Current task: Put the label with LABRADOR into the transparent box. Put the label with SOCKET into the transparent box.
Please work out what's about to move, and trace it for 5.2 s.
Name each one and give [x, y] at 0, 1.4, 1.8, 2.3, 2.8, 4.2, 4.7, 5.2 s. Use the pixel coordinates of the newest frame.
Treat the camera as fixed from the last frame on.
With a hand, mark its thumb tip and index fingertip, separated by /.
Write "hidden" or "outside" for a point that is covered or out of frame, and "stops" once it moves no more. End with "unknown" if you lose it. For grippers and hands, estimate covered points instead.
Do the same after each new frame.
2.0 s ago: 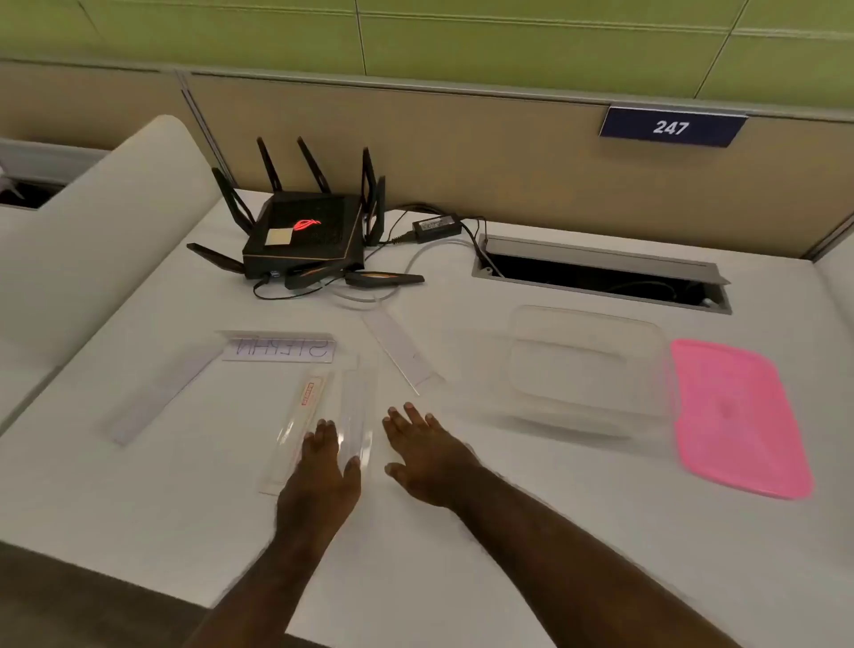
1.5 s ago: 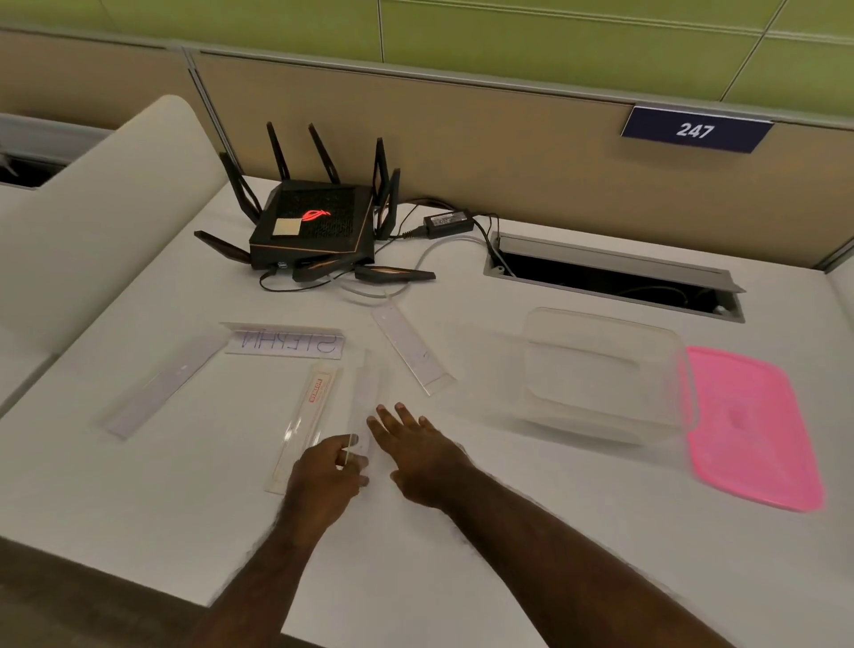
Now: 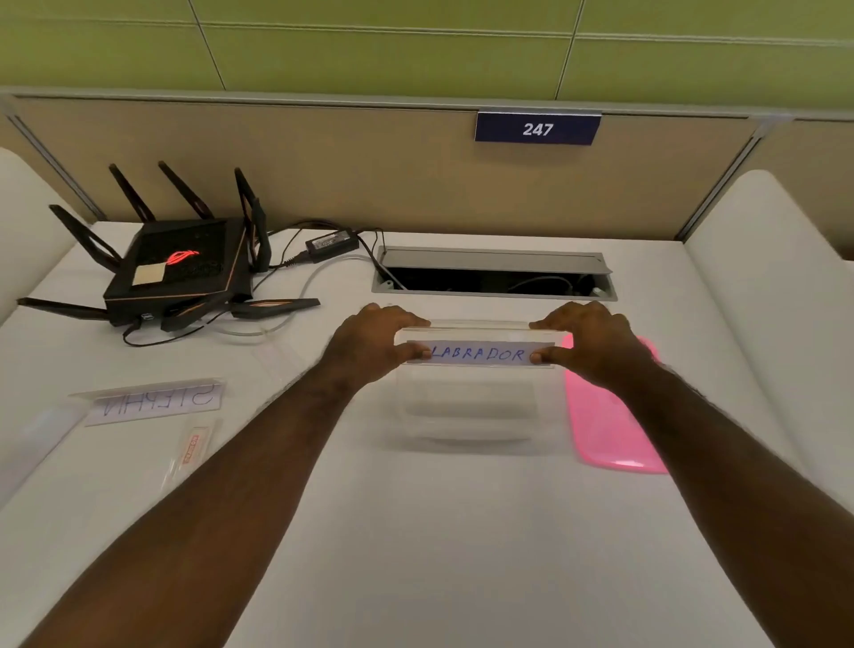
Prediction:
LABRADOR label in clear holder: [480, 350] [474, 376] stops
SOCKET label in clear holder: [278, 361] [278, 361] [278, 361] [284, 374] [300, 377] [488, 387] [484, 404] [482, 406]
left hand: [427, 346]/[426, 320] [391, 321]/[390, 302] [309, 384]/[286, 359] [311, 400]/[316, 395] [266, 402]/[279, 383] [434, 383]/[428, 359] [426, 387]/[418, 378] [437, 361]/[433, 353]
right hand: [530, 355]/[532, 324] [478, 325]/[477, 319] [344, 361]/[332, 337] [318, 413]/[303, 407] [353, 377]/[304, 333] [532, 399]/[537, 368] [526, 396]/[534, 369] [491, 364]/[496, 340]

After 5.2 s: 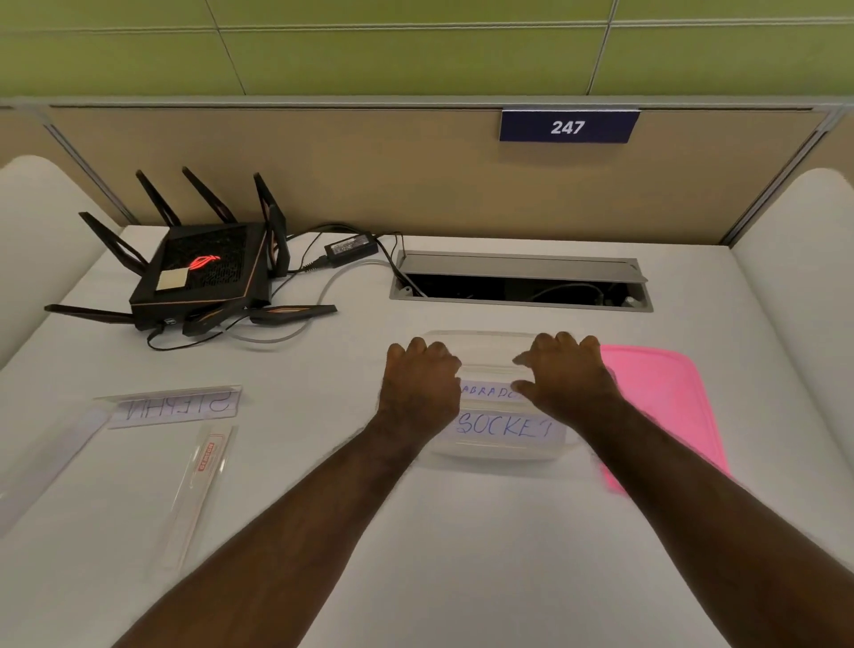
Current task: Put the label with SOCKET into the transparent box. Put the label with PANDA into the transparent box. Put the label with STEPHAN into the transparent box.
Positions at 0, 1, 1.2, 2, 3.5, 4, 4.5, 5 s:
PANDA label in clear holder: [195, 492] [195, 492] [190, 497] [312, 410] [496, 386] stops
left hand: [453, 378]/[450, 369] [198, 560]/[161, 528] [167, 534]/[165, 513] [259, 422]/[264, 395] [452, 387]/[443, 372] [377, 374]/[372, 342] [206, 420]/[173, 385] [152, 413]/[159, 389]
right hand: [512, 383]/[518, 356] [227, 528]/[207, 467] [218, 531]/[198, 473] [365, 398]/[343, 357] [533, 387]/[548, 375] [464, 338]/[462, 317] [289, 396]/[286, 353] [217, 428]/[220, 380]

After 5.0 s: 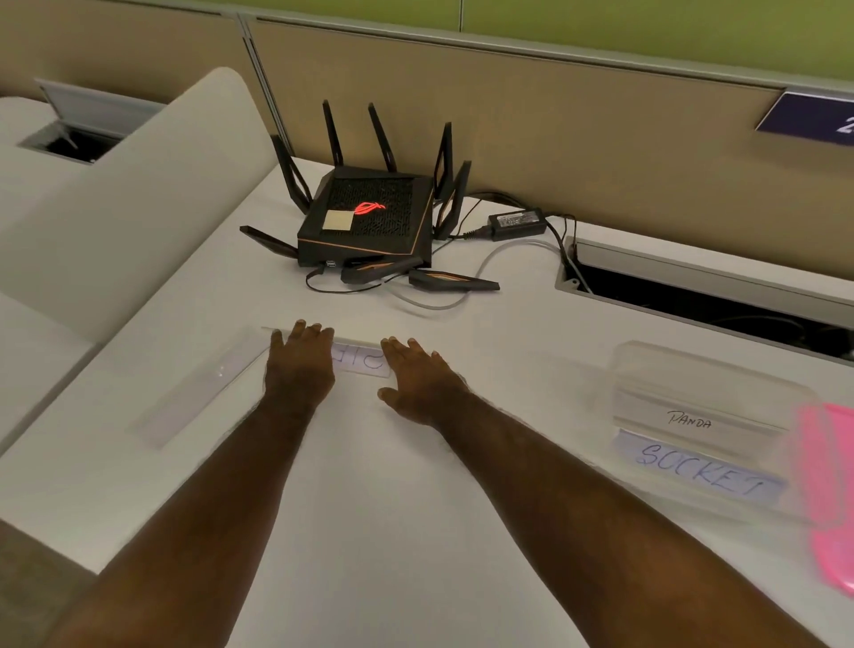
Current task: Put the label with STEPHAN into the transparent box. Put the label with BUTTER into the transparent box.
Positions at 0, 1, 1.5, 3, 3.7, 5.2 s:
STEPHN label in clear holder: [340, 354] [554, 280] [703, 344] [707, 423] [696, 422] [696, 422]
BUTTER label in clear holder: [203, 387] [203, 387] [203, 387] [203, 387] [203, 387] [343, 373]
left hand: [315, 355]/[321, 332] [542, 286]/[553, 282] [617, 304]/[661, 293] [660, 390]/[645, 379] [417, 377]/[383, 333] [300, 383]/[314, 377]
right hand: [382, 388]/[386, 338] [576, 374]/[562, 337] [784, 411]/[749, 390] [742, 424]/[763, 394] [478, 369]/[479, 319] [398, 359]/[365, 313]

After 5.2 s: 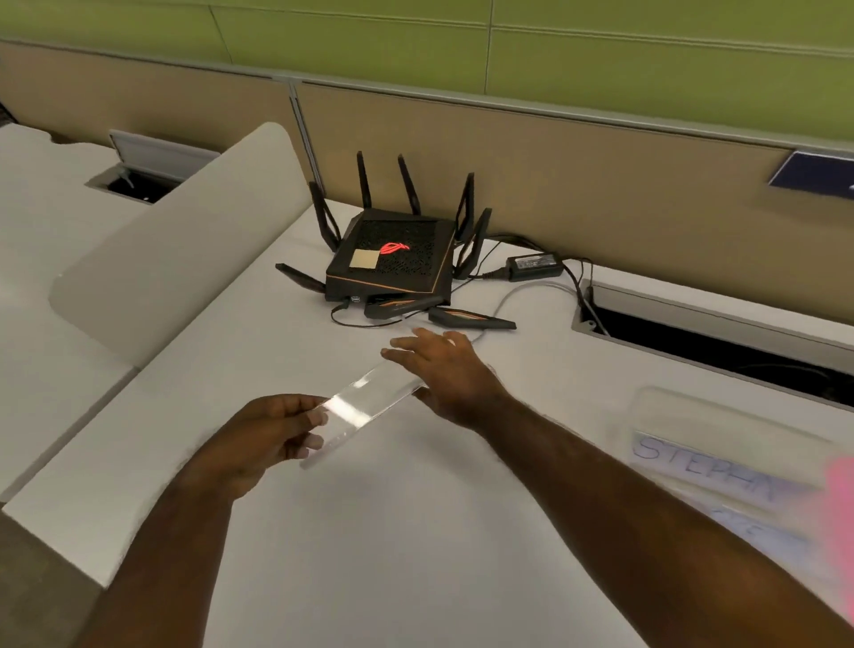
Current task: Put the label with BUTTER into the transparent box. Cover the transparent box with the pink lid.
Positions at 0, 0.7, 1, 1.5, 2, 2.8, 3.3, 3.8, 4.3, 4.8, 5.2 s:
BUTTER label in clear holder: [363, 406] [796, 467] outside outside outside outside outside hidden hidden hidden hidden
pink plastic lid: [841, 534] [841, 534] [841, 534] [841, 534] [841, 534] outside outside [671, 461] [667, 460] stops
left hand: [322, 414]/[336, 408] [656, 433]/[646, 389] [717, 474]/[695, 432] [687, 499]/[666, 459] [853, 503]/[838, 490] outside outside [653, 467]/[638, 461] [629, 452]/[631, 404] [700, 443]/[658, 395] [697, 446]/[654, 397]
right hand: [415, 394]/[386, 348] [754, 470]/[738, 421] [819, 515]/[807, 468] [786, 540]/[788, 502] outside outside outside [825, 495]/outside [829, 488]/outside [833, 467]/[840, 472] [832, 433]/[826, 456]

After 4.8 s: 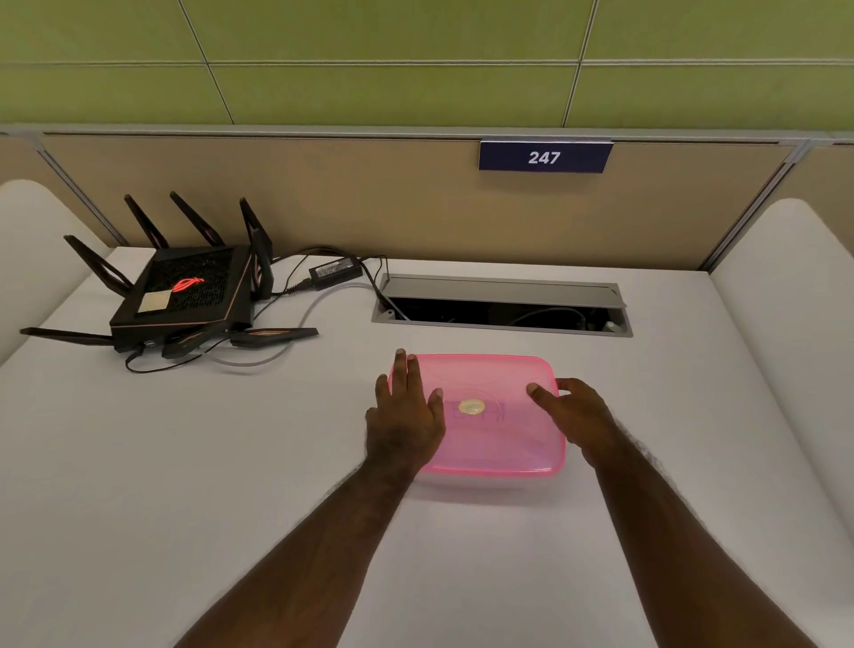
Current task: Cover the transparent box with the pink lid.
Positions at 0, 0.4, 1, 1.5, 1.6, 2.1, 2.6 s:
pink plastic lid: [475, 414] [476, 415] [476, 415] [473, 414] [473, 414] [453, 437] [394, 534]
transparent plastic box: [474, 426] [474, 426] [474, 426] [472, 428] [471, 428] [451, 452] [390, 546]
left hand: [437, 394]/[409, 362] [438, 397]/[409, 365] [439, 395]/[411, 360] [399, 454]/[389, 454] [399, 455]/[392, 458] [370, 475]/[366, 484] [294, 590]/[288, 591]
right hand: [530, 383]/[551, 385] [533, 357]/[542, 376] [534, 362]/[542, 377] [545, 462]/[547, 460] [547, 462]/[547, 463] [531, 487]/[536, 489] [479, 614]/[489, 602]

